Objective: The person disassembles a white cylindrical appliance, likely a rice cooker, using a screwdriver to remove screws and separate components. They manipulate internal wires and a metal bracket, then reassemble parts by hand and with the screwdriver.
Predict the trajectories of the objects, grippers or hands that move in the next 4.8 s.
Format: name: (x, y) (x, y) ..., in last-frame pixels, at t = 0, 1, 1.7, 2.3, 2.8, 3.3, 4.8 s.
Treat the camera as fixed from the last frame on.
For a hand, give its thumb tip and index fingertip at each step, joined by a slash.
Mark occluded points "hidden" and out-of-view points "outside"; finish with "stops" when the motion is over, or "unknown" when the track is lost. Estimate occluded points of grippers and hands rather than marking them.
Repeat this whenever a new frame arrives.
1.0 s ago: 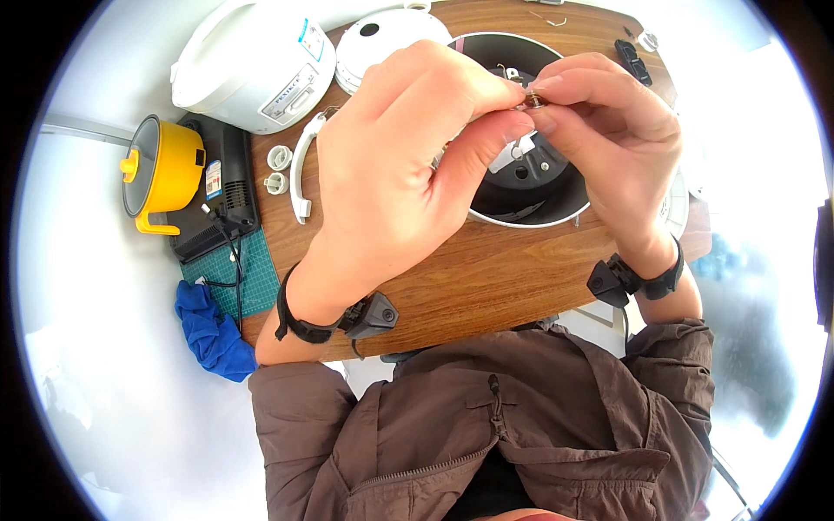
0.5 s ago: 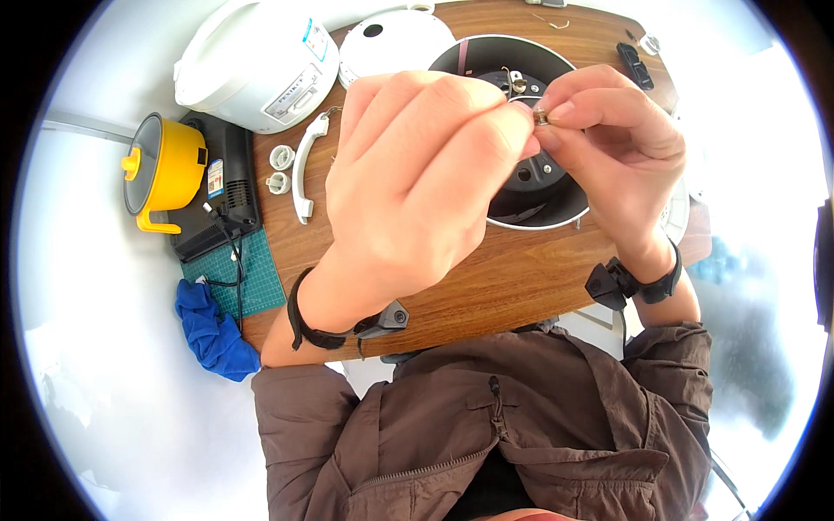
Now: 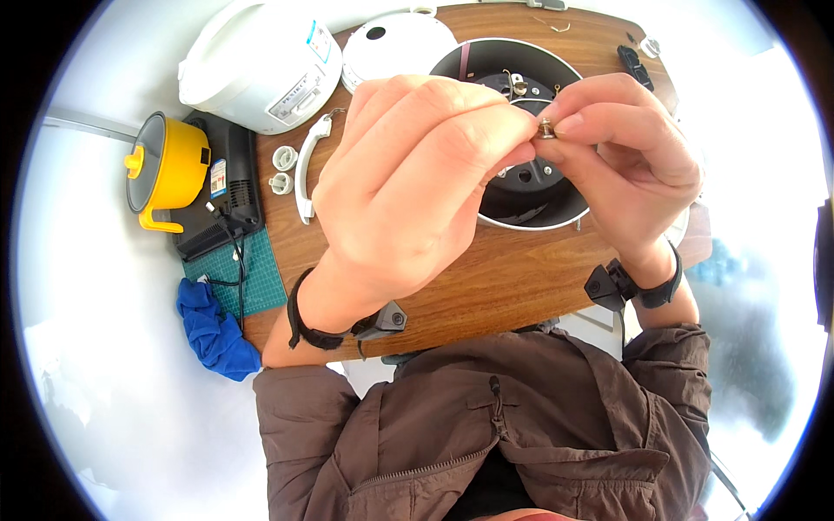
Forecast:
small metal terminal screw: (546, 129) (540, 166) (543, 171) (547, 160) (546, 171) hidden hidden
red and white wire bundle: hidden (503, 200) (506, 204) (520, 187) (496, 123) (470, 65) (447, 93)
left hand: (491, 121)/(512, 113) (493, 166)/(511, 150) (494, 172)/(509, 154) (482, 154)/(510, 146) (493, 170)/(522, 166) (469, 83)/(472, 47) (462, 30)/(481, 11)
right hand: (546, 140)/(566, 126) (537, 170)/(574, 165) (539, 177)/(575, 171) (545, 169)/(578, 168) (541, 181)/(576, 172) (507, 53)/(503, 36) outside

